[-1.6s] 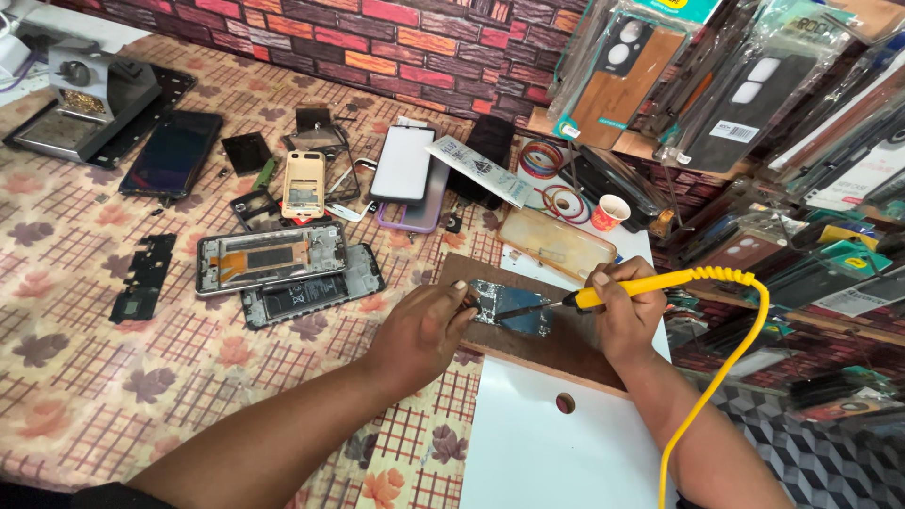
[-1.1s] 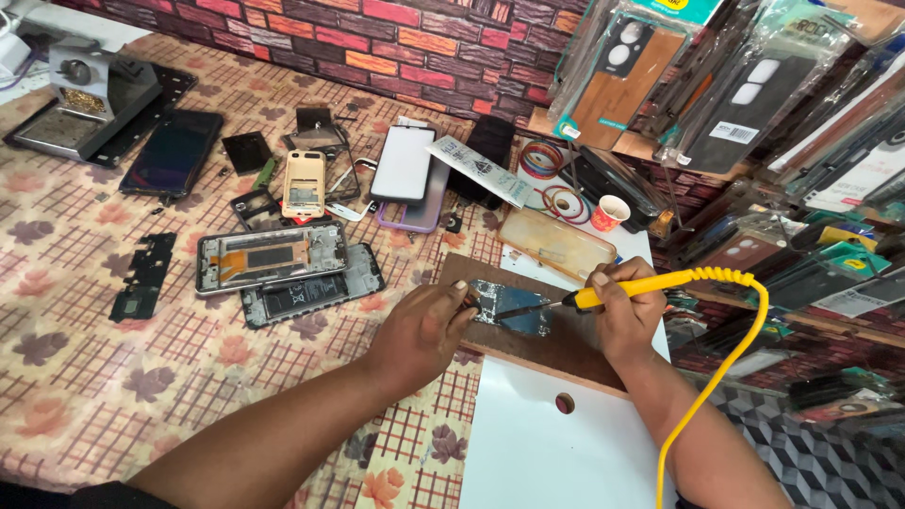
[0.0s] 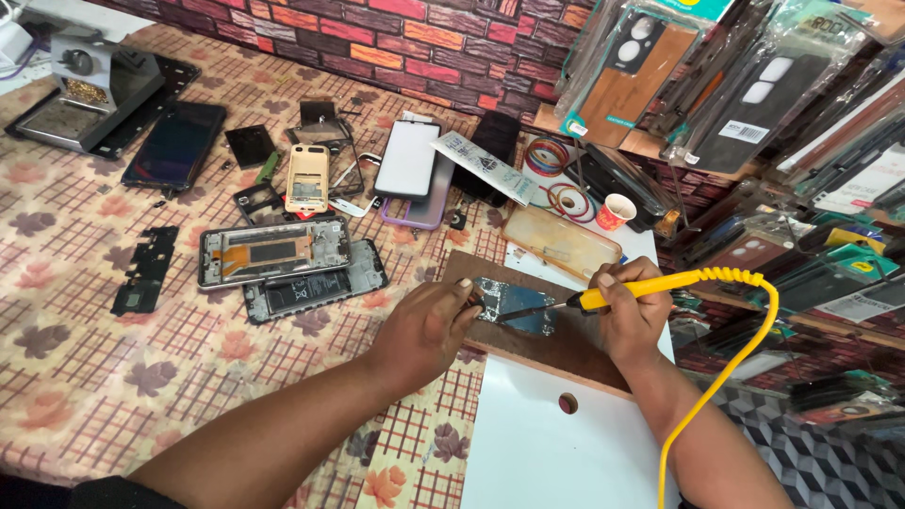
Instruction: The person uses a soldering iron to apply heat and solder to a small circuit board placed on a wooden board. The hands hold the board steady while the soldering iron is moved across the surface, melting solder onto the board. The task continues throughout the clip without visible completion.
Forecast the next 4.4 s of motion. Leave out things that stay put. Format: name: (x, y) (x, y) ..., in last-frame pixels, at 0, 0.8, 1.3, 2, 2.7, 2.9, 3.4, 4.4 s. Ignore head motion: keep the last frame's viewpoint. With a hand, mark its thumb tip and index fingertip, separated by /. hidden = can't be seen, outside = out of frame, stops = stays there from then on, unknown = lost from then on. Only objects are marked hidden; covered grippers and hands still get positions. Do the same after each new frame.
left hand: (475, 313)/(460, 290) (474, 313)/(462, 289) (475, 313)/(461, 294) (463, 304)/(450, 275) stops

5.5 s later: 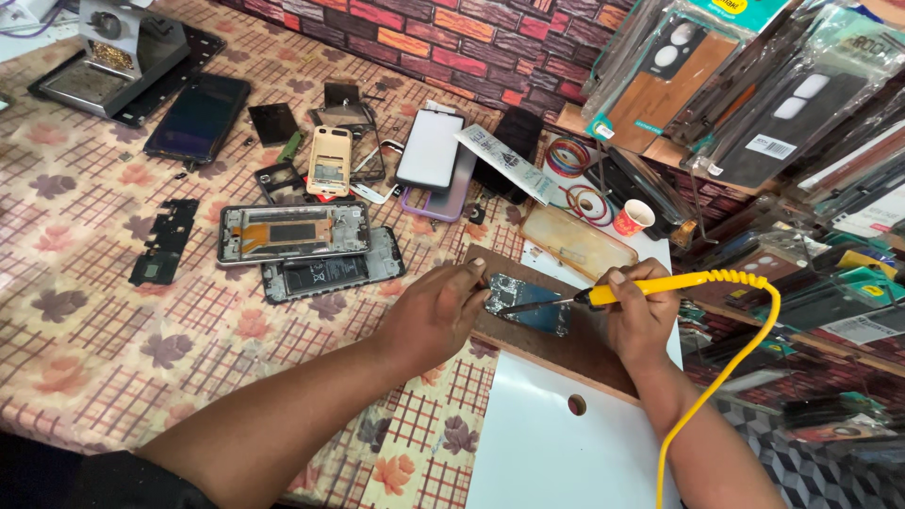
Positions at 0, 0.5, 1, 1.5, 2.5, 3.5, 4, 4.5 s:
yellow soldering iron: (622, 290) (620, 289) (633, 295) (618, 309) (609, 312) (612, 308) stops
right hand: (619, 278)/(626, 282) (617, 277)/(622, 280) (649, 287)/(641, 284) (622, 301)/(621, 304) (610, 302)/(612, 306) (612, 299)/(615, 303) (606, 302)/(610, 304) (613, 293)/(615, 300)

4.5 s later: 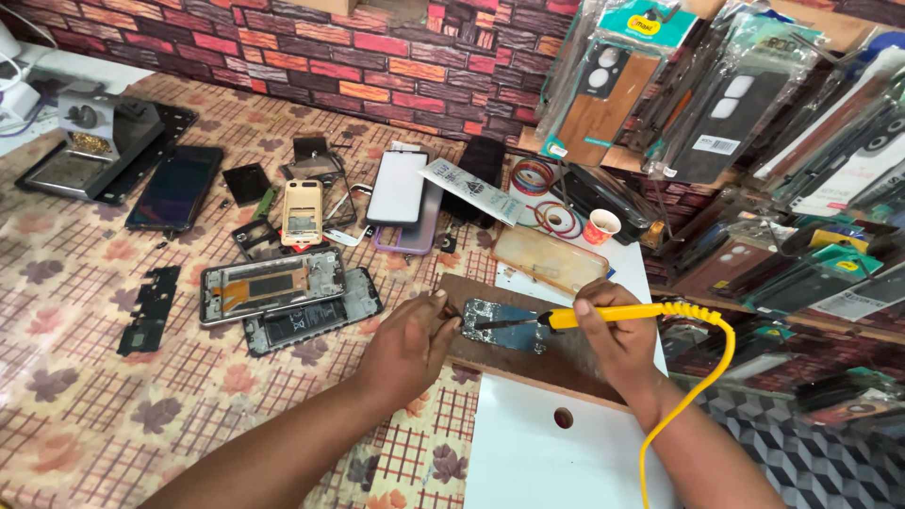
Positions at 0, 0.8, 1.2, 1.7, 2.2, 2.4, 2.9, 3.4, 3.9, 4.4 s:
yellow soldering iron: (583, 317) (581, 322) (581, 325) (577, 326) (580, 324) (576, 325) (576, 326) (569, 330) stops
right hand: (580, 305)/(584, 312) (578, 311)/(585, 319) (577, 315)/(585, 321) (575, 316)/(582, 321) (580, 311)/(585, 319) (576, 313)/(582, 318) (575, 316)/(575, 317) (566, 321)/(570, 323) stops

